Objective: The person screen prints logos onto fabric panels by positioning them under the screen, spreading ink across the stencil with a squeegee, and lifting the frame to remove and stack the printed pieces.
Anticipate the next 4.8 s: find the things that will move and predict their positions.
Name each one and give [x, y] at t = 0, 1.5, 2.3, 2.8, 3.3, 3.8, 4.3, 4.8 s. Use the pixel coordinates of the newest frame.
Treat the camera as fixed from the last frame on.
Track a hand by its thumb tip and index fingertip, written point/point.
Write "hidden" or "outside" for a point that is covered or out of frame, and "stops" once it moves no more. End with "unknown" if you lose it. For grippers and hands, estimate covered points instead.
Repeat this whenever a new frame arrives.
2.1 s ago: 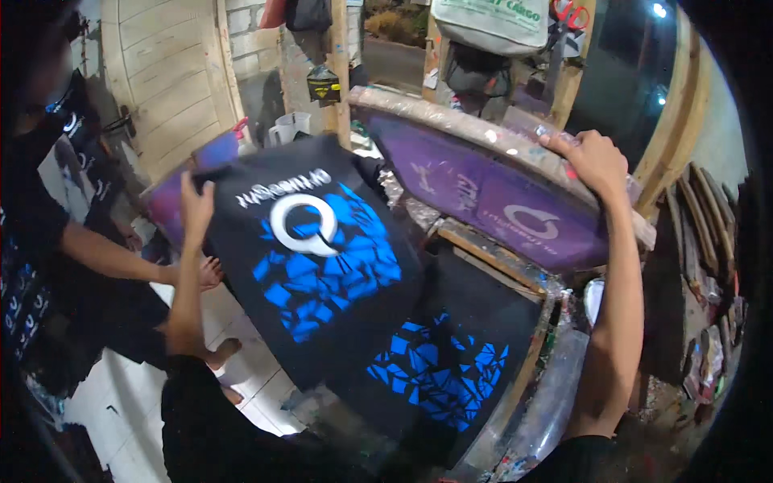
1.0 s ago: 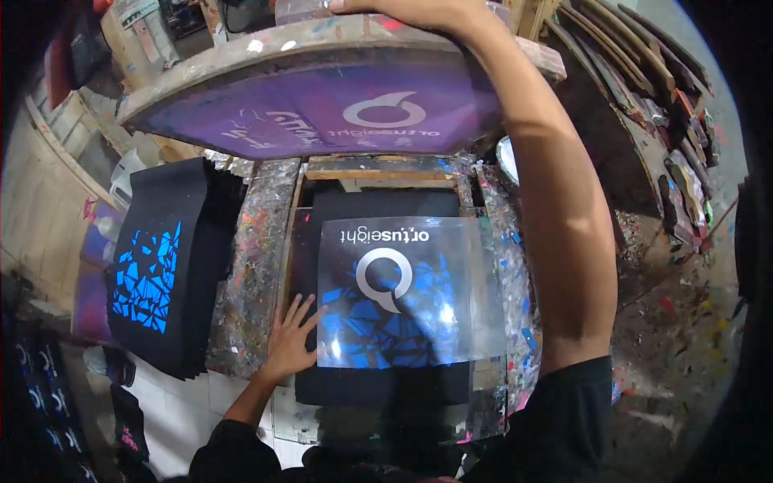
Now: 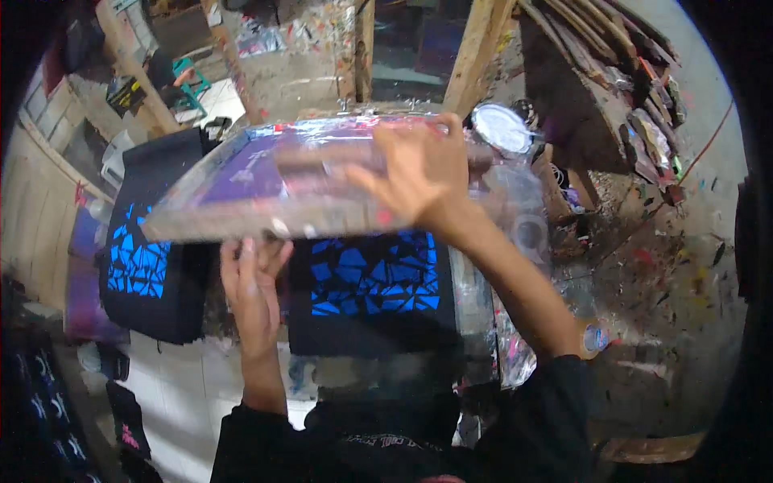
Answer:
wooden screen frame with purple mesh: [320, 181] [340, 223] [340, 223] [329, 161] [321, 78] [325, 73] [329, 60] [343, 54]
wooden squeegee: [380, 161] [363, 216] [386, 276] [382, 116] [377, 1] outside outside outside
transparent logo film: [519, 242] [519, 242] [519, 242] [519, 242] [519, 242] [519, 242] [424, 243] [400, 243]
black fabric panel with blue pattern: [374, 275] [374, 275] [374, 275] [374, 275] [308, 258] [190, 254] [197, 253] [197, 253]
left hand: [254, 238]/[259, 222] [305, 310]/[310, 312] [304, 308]/[309, 306] [276, 203]/[256, 189] [235, 241]/[225, 232] [142, 271]/[132, 251] [342, 296]/[329, 276] [354, 302]/[343, 286]
right hand: [351, 176]/[386, 144] [361, 219]/[358, 205] [380, 280]/[384, 267] [357, 127]/[413, 113] outside/[408, 0] outside outside outside

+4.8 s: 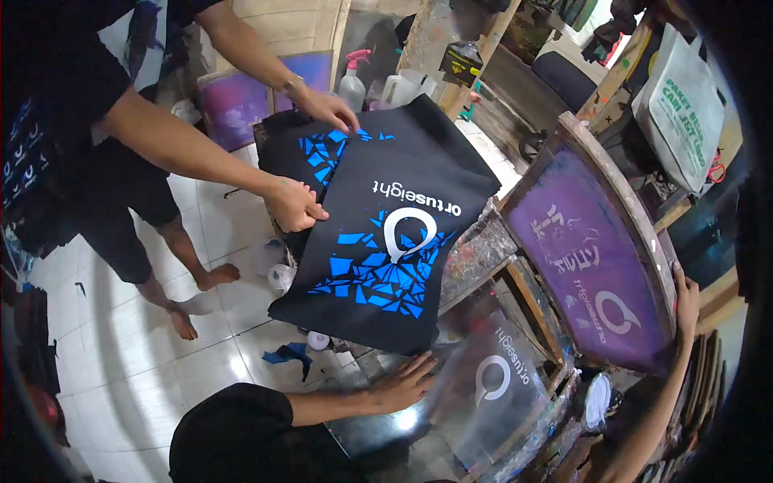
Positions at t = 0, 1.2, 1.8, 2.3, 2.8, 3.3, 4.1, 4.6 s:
wooden screen frame with purple mesh: [592, 251] [593, 271] [592, 270] [598, 273] [596, 271] [596, 278] [505, 350] [505, 350]
wooden squeegee: [670, 260] hidden hidden hidden hidden [662, 286] [515, 381] [485, 391]
transparent logo film: [483, 398] [488, 396] [488, 396] [488, 396] [488, 396] [509, 419] [484, 392] [484, 392]
black fabric panel with blue pattern: [308, 151] [425, 381] [466, 363] [481, 389] [474, 389] [436, 446] stops
left hand: [422, 397]/[429, 380] [392, 431]/[413, 419] [411, 393]/[437, 378] [424, 381]/[450, 360] [416, 385]/[441, 362] [501, 436]/[511, 427] [423, 383]/[418, 375] [410, 385]/[402, 388]
right hand: [680, 267]/[679, 279] [674, 262]/[676, 294] [673, 260]/[675, 280] [676, 260]/[678, 271] [676, 254]/[679, 271] [662, 277]/[664, 294] [511, 377]/[519, 370] [481, 386]/[493, 389]

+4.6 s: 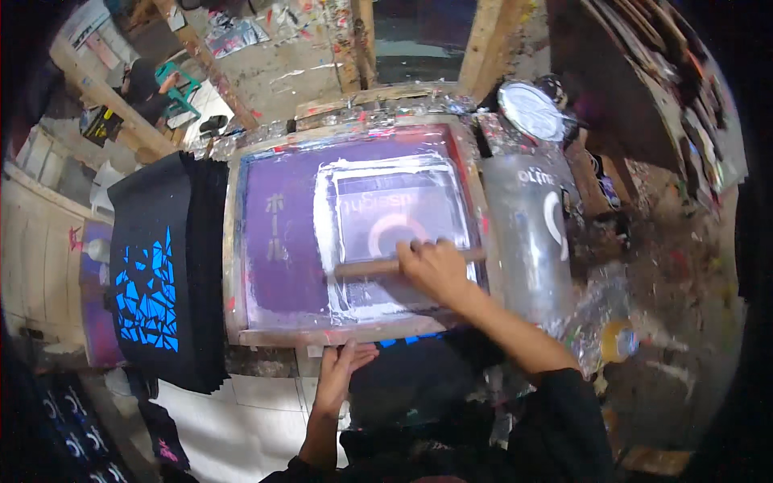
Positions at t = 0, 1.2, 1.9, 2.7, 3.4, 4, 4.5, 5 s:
wooden screen frame with purple mesh: [353, 235] [307, 75] [301, 71] [312, 73] [306, 89] [315, 69] [313, 61] [329, 59]
wooden squeegee: [408, 263] outside outside outside outside outside hidden hidden
black fabric panel with blue pattern: [417, 360] [157, 322] [158, 322] hidden hidden hidden hidden hidden
black fabric panel with blue pattern: [151, 275] hidden hidden [153, 309] [305, 361] [383, 285] [399, 265] [405, 263]
left hand: [354, 340]/[361, 340] [80, 347]/[73, 342] [183, 229]/[176, 233] [198, 300]/[183, 263] [342, 362]/[340, 336] [397, 300]/[402, 274] [343, 297]/[346, 261] [348, 308]/[344, 268]
right hand: [400, 265]/[411, 253] outside outside outside outside outside outside outside

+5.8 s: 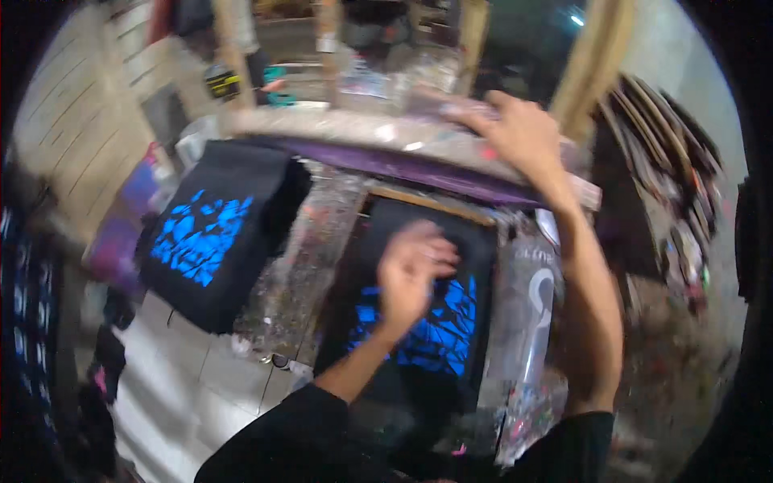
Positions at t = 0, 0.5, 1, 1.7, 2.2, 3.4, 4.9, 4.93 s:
wooden screen frame with purple mesh: [411, 157] [396, 269] [396, 269] [396, 269] [396, 269] [430, 134] [439, 126] [440, 126]
wooden squeegee: [483, 118] [433, 321] [444, 263] [431, 321] [434, 295] [484, 82] hidden hidden
black fabric panel with blue pattern: [413, 308] [413, 308] [413, 308] [413, 308] [413, 308] [415, 296] [232, 229] [232, 229]
left hand: [432, 248]/[434, 231] [352, 336]/[355, 331] [352, 342]/[353, 341] [352, 341]/[350, 341] [348, 342]/[352, 346] [391, 199]/[387, 184] [357, 339]/[369, 304] [357, 339]/[369, 304]
right hand: [457, 117]/[492, 113] [421, 332]/[427, 318] [440, 263]/[445, 250] [421, 326]/[430, 313] [419, 296]/[435, 287] [469, 84]/[510, 93] [475, 55]/[513, 66] [475, 53]/[511, 64]

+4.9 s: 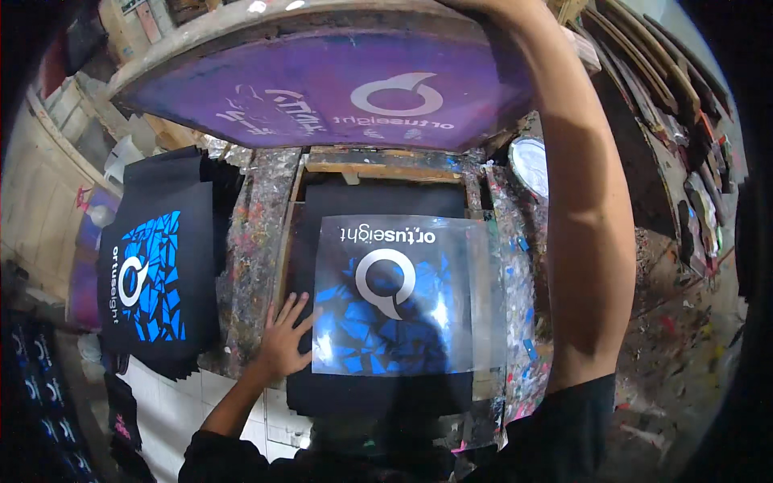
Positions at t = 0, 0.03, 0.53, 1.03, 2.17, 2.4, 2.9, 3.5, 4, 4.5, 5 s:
wooden screen frame with purple mesh: [338, 82] [340, 83] [349, 83] [350, 260] [345, 259] [345, 259] [338, 275] [338, 99] [316, 93] [337, 101] [354, 101]
wooden squeegee: hidden hidden outside [404, 298] [407, 200] [397, 256] [394, 327] [394, 10] outside [418, 2] [414, 12]
transparent logo film: [405, 295] [405, 295] [423, 291] [536, 284] stops
black fabric panel with blue pattern: [382, 299] [383, 298] [381, 388] [381, 388] [381, 388] [381, 388] [381, 388] [386, 299] [152, 274] [136, 268] [136, 268]
left hand: [319, 350]/[320, 310] [319, 350]/[320, 310] [371, 333]/[363, 305] [291, 328]/[293, 309] [320, 356]/[330, 358] [315, 358]/[326, 363] [288, 349]/[300, 347] [340, 192]/[345, 175] [81, 358]/[81, 358] [264, 341]/[240, 337] [403, 371]/[405, 335]
right hand: outside outside outside [374, 303]/[394, 273] [392, 223]/[399, 209] [387, 256]/[397, 244] [364, 334]/[402, 316] [370, 11]/[447, 21] outside/[446, 1] outside/[461, 10] outside/[446, 17]

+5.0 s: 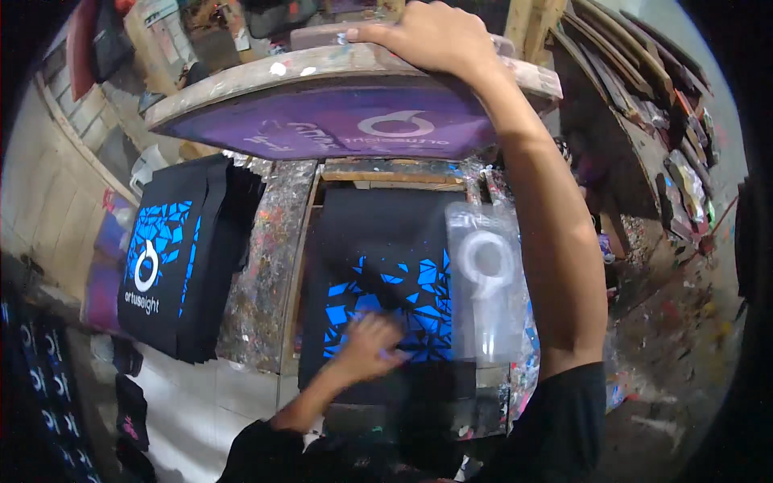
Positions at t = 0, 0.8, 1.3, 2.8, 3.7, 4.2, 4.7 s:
wooden screen frame with purple mesh: [350, 111] [342, 97] [336, 234] [346, 255] [326, 128] [328, 99] [328, 117]
wooden squeegee: [393, 36] [383, 23] [393, 246] [391, 300] [379, 56] [382, 29] [379, 40]
black fabric panel with blue pattern: [386, 296] [386, 290] [376, 356] [376, 356] [376, 356] [253, 265] [169, 258]
left hand: [404, 359]/[405, 325] [332, 334]/[332, 300] [266, 289]/[269, 269] [310, 345]/[320, 351] [392, 240]/[400, 216] [149, 231]/[149, 228] [341, 310]/[326, 289]
right hand: [355, 29]/[420, 38] [344, 4]/[405, 15] [361, 255]/[387, 224] [387, 298]/[389, 289] [358, 58]/[429, 59] [371, 17]/[426, 23] [378, 30]/[434, 38]

